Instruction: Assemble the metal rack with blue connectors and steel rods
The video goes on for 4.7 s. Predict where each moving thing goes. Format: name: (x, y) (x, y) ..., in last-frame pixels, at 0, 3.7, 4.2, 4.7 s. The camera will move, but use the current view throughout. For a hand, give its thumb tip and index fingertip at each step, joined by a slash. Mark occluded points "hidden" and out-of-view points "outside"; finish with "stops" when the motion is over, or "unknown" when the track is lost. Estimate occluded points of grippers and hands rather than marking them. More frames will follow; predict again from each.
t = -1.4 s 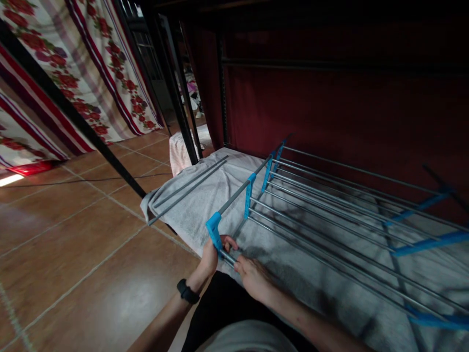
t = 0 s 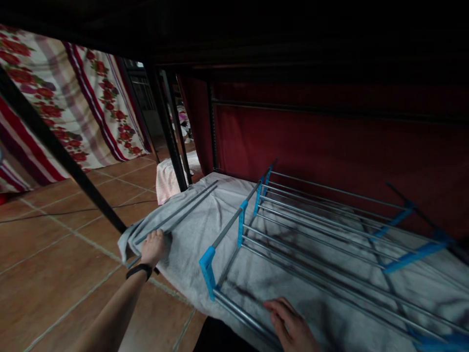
metal rack with blue connectors: (319, 256) (318, 247) (320, 249) (309, 250)
steel rod: (180, 219) outside outside outside
right hand: (273, 315)/(261, 311) outside outside outside/(302, 346)

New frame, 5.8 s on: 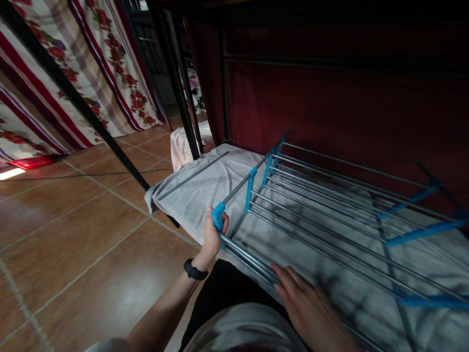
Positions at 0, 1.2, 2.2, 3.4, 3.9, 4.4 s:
metal rack with blue connectors: (322, 220) (318, 216) (317, 215) (313, 212) (318, 217) (318, 217)
steel rod: (286, 286) (286, 295) (286, 294) (273, 269) hidden hidden
left hand: (210, 208)/(224, 227) (208, 207)/(230, 223) (210, 204)/(232, 223) (198, 188)/(200, 188) (176, 187)/(176, 187) (174, 186)/(172, 188)
right hand: (279, 289)/(270, 268) (223, 240)/(221, 231) (224, 238)/(219, 231) (227, 241)/(225, 225) unknown

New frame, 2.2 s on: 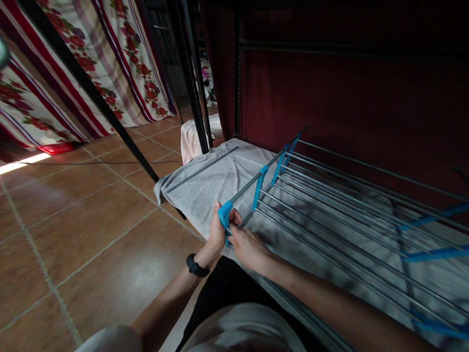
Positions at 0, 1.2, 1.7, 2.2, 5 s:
steel rod: (293, 305) (280, 277) hidden hidden hidden
steel rod: (202, 170) (202, 170) (197, 170) (200, 168) outside
left hand: (218, 202)/(239, 224) (206, 183)/(208, 183) (184, 180)/(184, 180) (182, 180)/(180, 181) unknown

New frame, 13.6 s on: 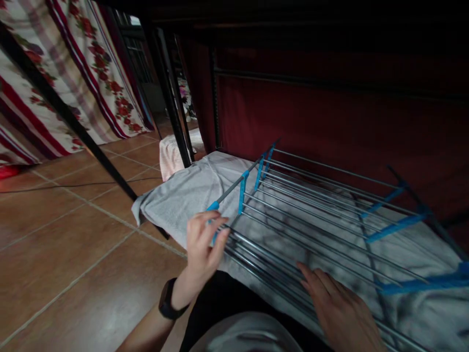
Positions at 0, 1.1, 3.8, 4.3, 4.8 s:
left hand: (228, 230)/(230, 220) (219, 201)/(228, 215) (231, 195)/(236, 216) (225, 191)/(237, 210) (241, 173)/(243, 177)

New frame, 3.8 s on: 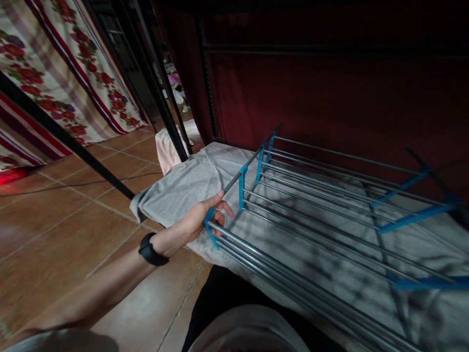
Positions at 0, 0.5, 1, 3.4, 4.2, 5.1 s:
left hand: (224, 193)/(231, 216) (218, 189)/(232, 209) (236, 167)/(239, 171) (253, 168)/(250, 173) stops

